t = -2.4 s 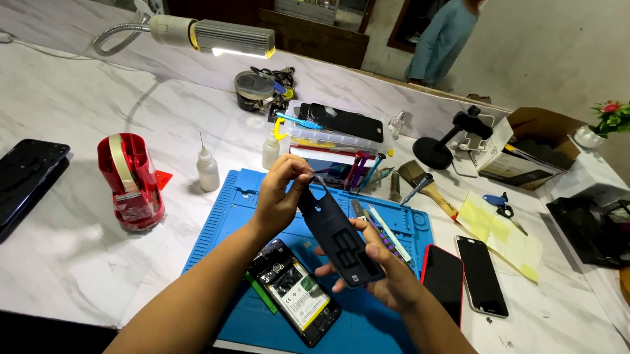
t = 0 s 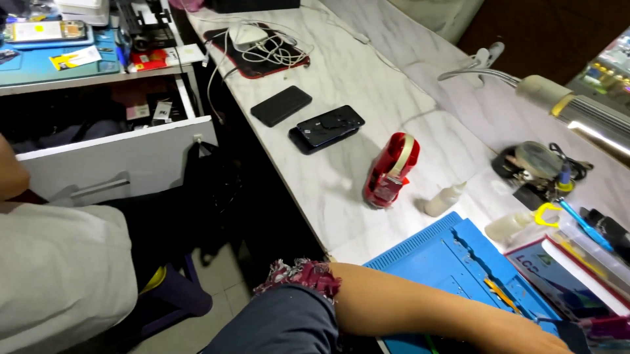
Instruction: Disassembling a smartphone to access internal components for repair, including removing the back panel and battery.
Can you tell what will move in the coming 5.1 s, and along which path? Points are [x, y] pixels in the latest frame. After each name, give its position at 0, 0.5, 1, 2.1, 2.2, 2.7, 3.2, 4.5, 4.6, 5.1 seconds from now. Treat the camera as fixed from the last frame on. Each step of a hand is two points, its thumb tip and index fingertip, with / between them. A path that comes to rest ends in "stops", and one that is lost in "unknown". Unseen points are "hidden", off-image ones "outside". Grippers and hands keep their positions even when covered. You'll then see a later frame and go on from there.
dark phone back cover: hidden hidden outside [564, 297] [558, 302] [541, 315] [554, 327] [519, 353] [530, 347] [525, 331]

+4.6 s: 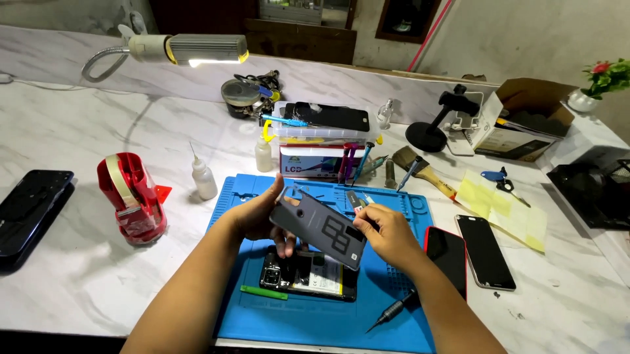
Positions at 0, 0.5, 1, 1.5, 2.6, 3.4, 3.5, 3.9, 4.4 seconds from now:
dark phone back cover: [320, 227] [317, 216] [317, 214] [325, 222] [326, 217] [324, 207] stops
left hand: [278, 174]/[316, 227] [309, 223]/[320, 220] [310, 223]/[323, 221] [328, 235]/[335, 243] [323, 236]/[330, 246] [326, 227]/[327, 229] [332, 229]/[333, 227] [336, 221]/[341, 221] [341, 223]/[348, 217]
right hand: [354, 217]/[356, 229] [356, 214]/[360, 230] [357, 225]/[356, 230] [355, 230]/[359, 235] [362, 223]/[365, 225] [362, 218]/[361, 216] [360, 219]/[360, 219] [351, 227]/[354, 231] [351, 229]/[355, 238]

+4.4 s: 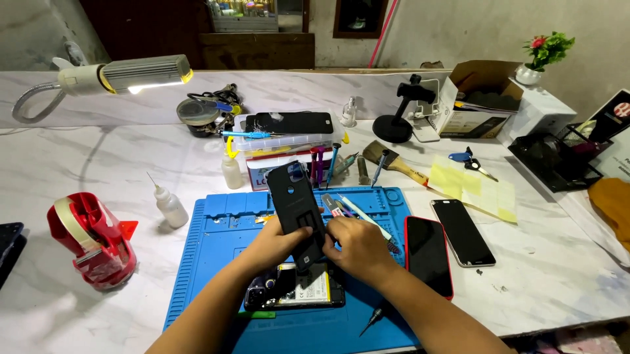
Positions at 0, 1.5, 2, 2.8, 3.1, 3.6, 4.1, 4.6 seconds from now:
dark phone back cover: [297, 213] [320, 245] [328, 225] [337, 218] [348, 206] [353, 203] stops
left hand: [315, 229]/[321, 221] [323, 265]/[328, 259] [319, 228]/[326, 221] [303, 222]/[312, 214] [304, 225]/[312, 217] [308, 233]/[311, 218] [308, 231]/[308, 213] [307, 230]/[306, 206]
right hand: [327, 233]/[332, 240] [350, 213]/[351, 203] [364, 201]/[362, 195] [371, 197]/[371, 191] [380, 191]/[383, 182] [378, 193]/[395, 174] [345, 216]/[365, 189] [340, 220]/[357, 195]

